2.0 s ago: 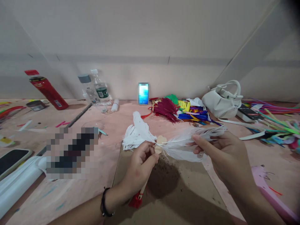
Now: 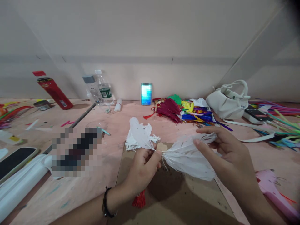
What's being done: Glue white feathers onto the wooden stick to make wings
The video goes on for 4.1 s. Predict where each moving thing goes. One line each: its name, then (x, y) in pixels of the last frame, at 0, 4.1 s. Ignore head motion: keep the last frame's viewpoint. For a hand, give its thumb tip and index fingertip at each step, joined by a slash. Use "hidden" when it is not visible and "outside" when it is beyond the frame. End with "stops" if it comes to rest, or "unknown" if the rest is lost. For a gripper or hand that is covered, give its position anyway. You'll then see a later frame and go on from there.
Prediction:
left hand: (162, 149)/(159, 158) (165, 155)/(160, 165)
right hand: (195, 140)/(196, 132) (171, 154)/(168, 150)

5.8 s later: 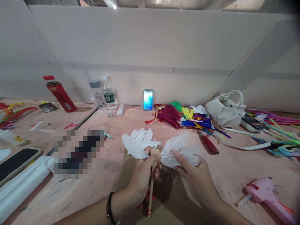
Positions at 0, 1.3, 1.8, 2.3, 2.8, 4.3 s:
left hand: (161, 154)/(157, 161) (165, 156)/(161, 164) (167, 154)/(162, 165) (167, 155)/(164, 166) (169, 157)/(165, 165) (165, 153)/(165, 164)

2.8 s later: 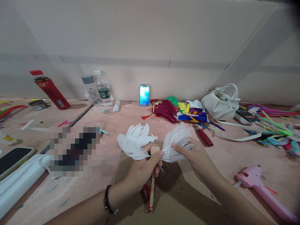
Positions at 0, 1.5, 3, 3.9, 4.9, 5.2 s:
wooden stick with white feather wings and red tassel: (155, 153) (155, 150) (153, 148) (155, 146) (160, 155) (159, 155)
left hand: (164, 151)/(161, 159) (161, 147)/(161, 158) (159, 146)/(156, 156) (161, 145)/(163, 151) (164, 155)/(163, 161) (165, 154)/(162, 160)
right hand: (172, 143)/(174, 145) (181, 132)/(179, 133) (179, 136)/(180, 136) (166, 145)/(166, 150) (168, 151)/(169, 149) (168, 151)/(168, 147)

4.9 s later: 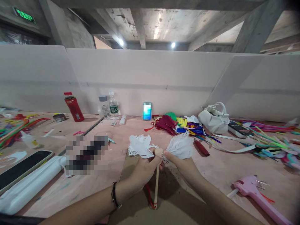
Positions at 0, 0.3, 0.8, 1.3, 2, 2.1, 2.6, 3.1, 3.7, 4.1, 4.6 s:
left hand: (162, 155)/(162, 160) (163, 153)/(161, 159) (162, 153)/(159, 159) (164, 152)/(160, 159) (160, 150)/(159, 160) stops
right hand: (165, 151)/(167, 151) (165, 150)/(166, 150) (164, 154)/(161, 152) unknown

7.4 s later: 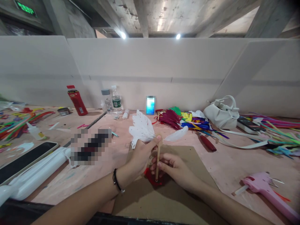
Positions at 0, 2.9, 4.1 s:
wooden stick with white feather wings and red tassel: (159, 143) (167, 158) (173, 162)
left hand: (161, 137)/(157, 144) (174, 161)/(167, 161) (175, 164)/(172, 169)

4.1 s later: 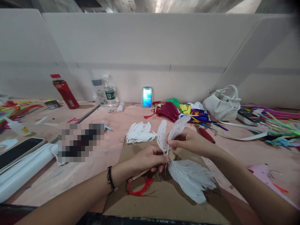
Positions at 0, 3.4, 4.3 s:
wooden stick with white feather wings and red tassel: (169, 158) (160, 146) (165, 157)
white feather: (179, 128) (149, 118) (168, 122)
left hand: (171, 160)/(168, 165) (167, 140)/(163, 154) (174, 157)/(171, 160)
right hand: (168, 144)/(167, 145) (196, 135)/(189, 125) (164, 140)/(167, 143)

